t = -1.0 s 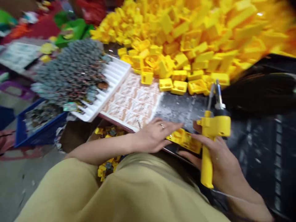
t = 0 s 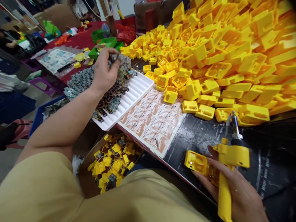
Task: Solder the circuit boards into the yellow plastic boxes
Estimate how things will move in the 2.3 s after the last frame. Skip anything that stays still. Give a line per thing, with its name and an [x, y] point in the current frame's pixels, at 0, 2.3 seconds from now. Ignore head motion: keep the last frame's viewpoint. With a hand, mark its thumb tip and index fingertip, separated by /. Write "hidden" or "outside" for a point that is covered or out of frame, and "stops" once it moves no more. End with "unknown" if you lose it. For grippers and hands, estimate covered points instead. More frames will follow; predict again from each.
yellow plastic box: [214, 174] [227, 181]
left hand: [118, 63]/[119, 57] [190, 159]/[185, 161]

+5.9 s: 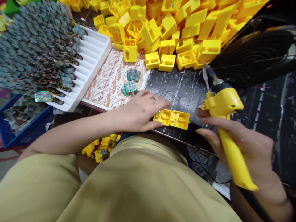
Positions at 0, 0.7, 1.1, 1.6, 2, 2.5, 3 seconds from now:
yellow soldering gun: [224, 111] [184, 83] [188, 72] [149, 63] [165, 82] [173, 97] [189, 103]
yellow plastic box: [179, 120] [166, 101] [165, 98] [164, 101] stops
yellow plastic box: [163, 117] [156, 121] [130, 80] [139, 91] [149, 116] [153, 121] [161, 124]
small circuit board with wires: hidden [142, 111] [122, 57] [112, 65] [142, 105] [148, 112] [157, 114]
small circuit board with wires: [129, 89] hidden hidden [127, 81] [128, 83] [128, 83] [138, 85]
small circuit board with wires: [134, 75] hidden hidden hidden [109, 61] [106, 59] [103, 56]
left hand: [161, 120]/[167, 108] [136, 91]/[137, 93] [139, 35]/[131, 36] [129, 36]/[128, 45] [121, 53]/[114, 53] [121, 67]/[123, 52] [139, 79]/[139, 81]
right hand: [192, 132]/[200, 120] [165, 109]/[169, 94] [161, 106]/[169, 86] [137, 97]/[137, 74] [140, 116]/[146, 94] [146, 126]/[153, 106] [157, 129]/[166, 110]

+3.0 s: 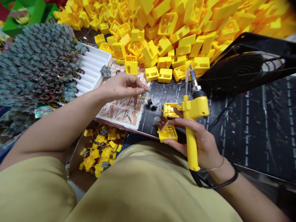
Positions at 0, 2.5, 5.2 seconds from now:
yellow soldering gun: [193, 112] [201, 128] [203, 134]
left hand: [144, 92]/[143, 93] [159, 103]/[159, 105] [158, 109]/[155, 110]
right hand: [164, 138]/[174, 120] [199, 137]/[204, 139] [203, 145]/[212, 146]

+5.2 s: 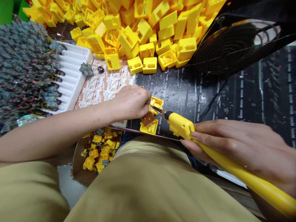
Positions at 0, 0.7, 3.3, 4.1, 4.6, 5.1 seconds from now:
yellow soldering gun: [185, 128] [230, 78] [192, 107] [204, 107] [205, 104] hidden
left hand: [145, 105]/[143, 105] [145, 104]/[142, 104] [150, 88]/[152, 90] [150, 88]/[152, 89] [152, 86]/[152, 88] [147, 92]/[146, 95]
right hand: [185, 140]/[193, 140] [202, 104]/[242, 48] [190, 121]/[194, 115] [200, 120]/[200, 118] [203, 118]/[210, 109] unknown

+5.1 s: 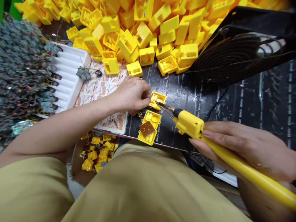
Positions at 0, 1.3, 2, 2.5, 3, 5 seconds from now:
yellow soldering gun: hidden [184, 51] [190, 84] [176, 91] [181, 97] hidden
yellow plastic box: [152, 119] [152, 119] [156, 125] hidden hidden hidden
yellow plastic box: [167, 65] [167, 65] [181, 100] [165, 109] [166, 112] [161, 119]
yellow plastic box: [134, 69] [134, 69] [134, 69] [135, 70] [144, 104] [144, 115]
small circuit board with wires: [134, 113] [134, 113] [138, 97] hidden hidden hidden
left hand: [146, 99]/[145, 102] [148, 99]/[146, 101] [161, 134]/[168, 115] [133, 94]/[135, 85] [139, 98]/[140, 95] [134, 111]/[135, 111]

